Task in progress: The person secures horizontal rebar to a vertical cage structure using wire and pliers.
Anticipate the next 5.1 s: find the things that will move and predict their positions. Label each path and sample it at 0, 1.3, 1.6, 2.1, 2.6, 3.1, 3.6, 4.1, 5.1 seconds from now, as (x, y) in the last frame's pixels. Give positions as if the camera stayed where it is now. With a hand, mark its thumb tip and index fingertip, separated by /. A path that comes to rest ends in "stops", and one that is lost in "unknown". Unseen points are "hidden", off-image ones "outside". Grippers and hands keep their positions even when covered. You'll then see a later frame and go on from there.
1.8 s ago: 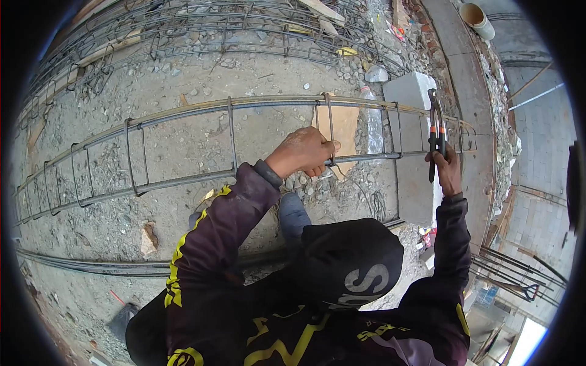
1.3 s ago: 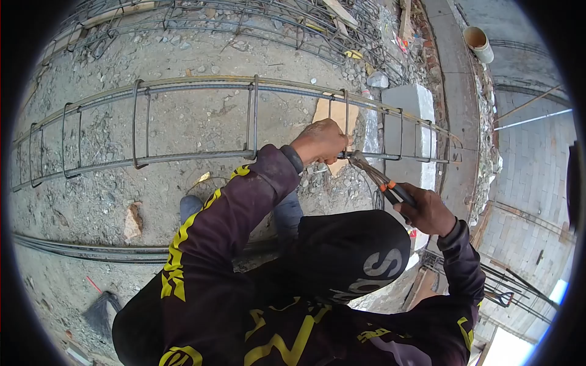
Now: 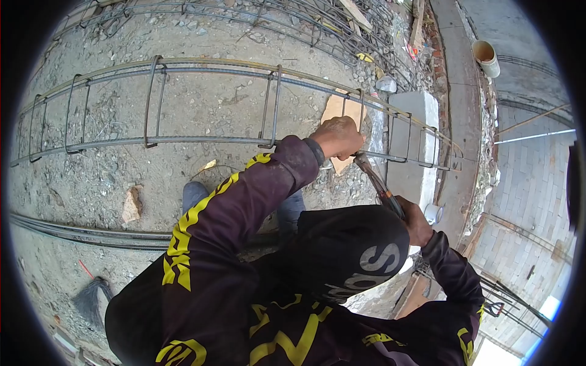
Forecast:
pliers with orange and black handles: (383, 190) (354, 197) (377, 194) (377, 195) (380, 195) (383, 185) (378, 188) (384, 190) (377, 202)
left hand: (362, 137)/(342, 152) (361, 138)/(346, 140) (360, 139)/(346, 142) (366, 156)/(362, 143) (386, 219)/(395, 204) (399, 199)/(395, 195) (386, 198)/(409, 189) (389, 200)/(403, 186) (376, 192)/(398, 180)
right hand: (387, 216)/(387, 210) (341, 223)/(343, 217) (379, 231)/(385, 213) (390, 223)/(379, 231) (407, 212)/(385, 231) (398, 218)/(411, 194) (384, 232)/(389, 229) (400, 220)/(408, 210) (379, 238)/(376, 220)

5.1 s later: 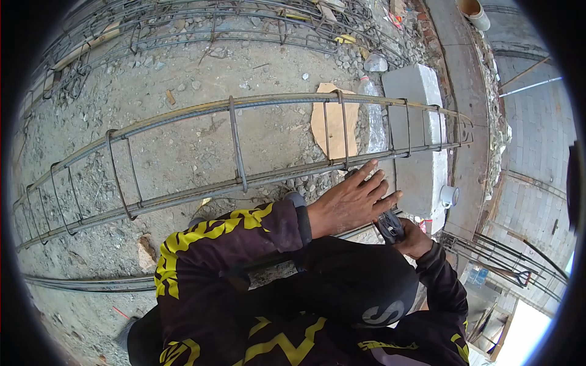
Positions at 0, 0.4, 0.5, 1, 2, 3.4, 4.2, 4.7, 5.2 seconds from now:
pliers with orange and black handles: (381, 214) (384, 207) (374, 208) (374, 211) (384, 207) (414, 184) (418, 133) stops
thin piece of tie wire: (347, 171) (345, 171) (344, 172) (349, 175) (364, 176) (424, 170) (414, 158) (396, 129) (370, 88)
left hand: (376, 208)/(400, 192) (381, 221)/(399, 210) (347, 229)/(358, 206) (377, 193)/(388, 183) (377, 190)/(388, 183) (428, 177)/(415, 180) (416, 159)/(403, 163) (409, 106)/(402, 121) (369, 71)/(364, 81)
right hand: (388, 250)/(383, 229) (402, 233)/(397, 215) (387, 238)/(382, 238) (383, 250)/(371, 238) (385, 240)/(389, 214) (417, 215)/(399, 176) (419, 180)/(426, 156) (389, 136)/(391, 125) (389, 133)/(391, 108)

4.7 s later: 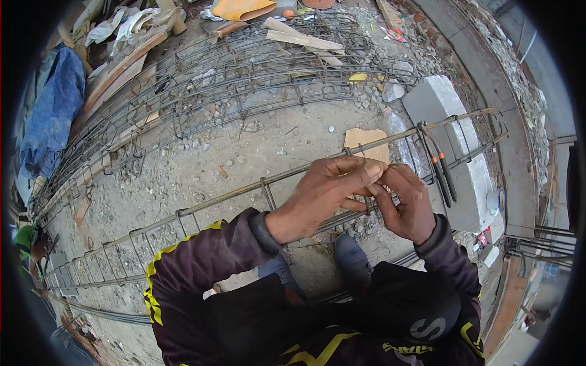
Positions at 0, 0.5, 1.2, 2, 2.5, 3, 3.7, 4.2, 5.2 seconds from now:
thin piece of tie wire: (377, 181) (356, 147) (355, 156) (345, 153) (347, 151) (348, 151) (346, 148) (351, 136) (362, 148)
left hand: (374, 164)/(382, 172) (351, 133)/(354, 140) (349, 150)/(347, 154) (340, 144)/(328, 160) (344, 145)/(339, 151) (348, 144)/(344, 147) (343, 146)/(342, 147) (350, 145)/(344, 146) (351, 146)/(347, 147)
right hand: (377, 187)/(375, 178) (383, 181)/(379, 158) (376, 190)/(371, 165) (369, 185)/(365, 164) (365, 183)/(359, 160) (354, 190)/(360, 181) (359, 143)/(360, 144) (360, 131)/(354, 125) (366, 144)/(371, 143)

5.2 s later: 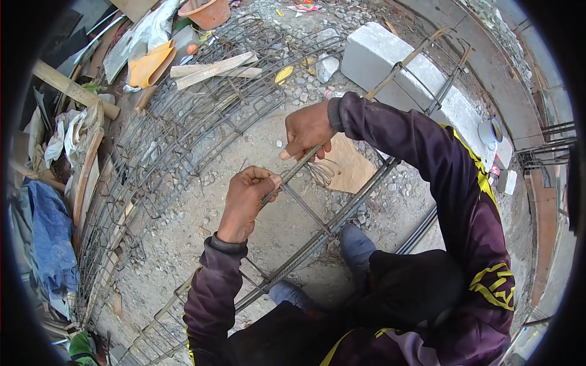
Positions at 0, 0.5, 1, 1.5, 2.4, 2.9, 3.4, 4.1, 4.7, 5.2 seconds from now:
pliers with orange and black handles: (389, 129) (389, 129) (389, 129) (389, 129) (389, 129) (389, 129) (389, 129) (389, 129) (395, 128) (299, 122)
thin piece of tie wire: (293, 170) (295, 162) (297, 172) (288, 179) (282, 183) (279, 176) (266, 182) (266, 180) (274, 166) (272, 176)
left hand: (278, 178)/(276, 180) (277, 177)/(274, 180) (278, 177)/(274, 181) (279, 178)/(275, 180) (278, 177)/(275, 179) (289, 190)/(270, 184) (278, 187)/(249, 183) (276, 188)/(249, 181) (297, 192)/(287, 191) (290, 195)/(289, 193)
right hand: (297, 163)/(304, 156) (323, 180)/(325, 167) (322, 185)/(311, 178) (319, 182)/(297, 176) (308, 187)/(297, 187) (286, 162)/(286, 153) (261, 170)/(253, 169) (261, 169)/(270, 164) (411, 156)/(401, 124) (325, 101)/(285, 117)

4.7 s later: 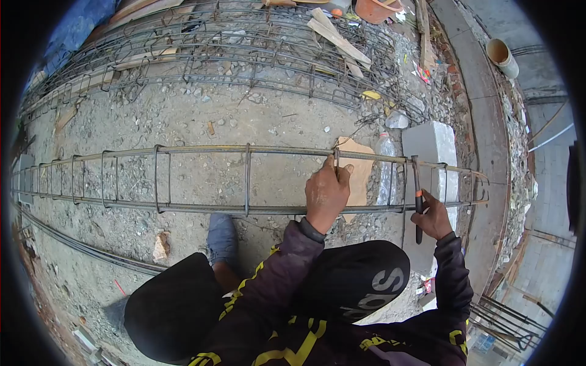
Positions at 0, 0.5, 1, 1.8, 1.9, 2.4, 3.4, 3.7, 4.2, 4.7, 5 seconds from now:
pliers with orange and black handles: (418, 192) (390, 135) (357, 114) (350, 115) (348, 119) (338, 124) (340, 132) (361, 118) (376, 147) (365, 119) (362, 112)
thin piece of tie wire: (346, 140) (339, 144) (336, 144) (338, 151) (340, 153) (340, 156) (340, 158) (339, 151) (337, 153) (333, 149) (339, 149)
right hand: (414, 215)/(422, 194) (413, 141)/(388, 125) (382, 91)/(343, 94) (360, 103)/(348, 102) (356, 110)/(344, 107) (339, 119)/(329, 117) (339, 133)/(334, 129) (377, 118)/(376, 108) (383, 159)/(395, 156) (394, 114)/(368, 95) (382, 93)/(356, 87)

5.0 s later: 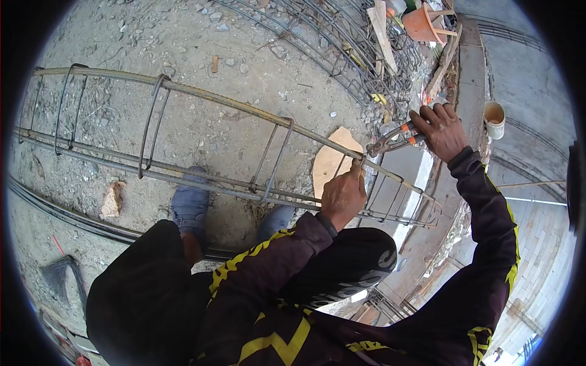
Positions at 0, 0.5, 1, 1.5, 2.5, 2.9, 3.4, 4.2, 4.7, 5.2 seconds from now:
pliers with orange and black handles: (405, 135) (398, 132) (400, 131) (405, 158) (404, 154) (399, 149) (391, 138) (389, 148) (389, 158) (399, 166)
left hand: (361, 176)/(355, 162) (361, 176)/(354, 161) (363, 174)/(355, 161) (363, 174)/(355, 160) (365, 185)/(356, 164) (429, 172)/(431, 133) (422, 146)/(418, 107) (426, 130)/(419, 119) (433, 158)/(428, 136) (392, 137)/(389, 120)
right hand: (428, 130)/(413, 113) (423, 128)/(396, 107) (420, 127)/(421, 119) (414, 175)/(424, 174) (422, 155)/(434, 161) (437, 148)/(431, 126) (430, 128)/(431, 114) (431, 121)/(427, 108) (442, 152)/(444, 145) (421, 177)/(419, 173)

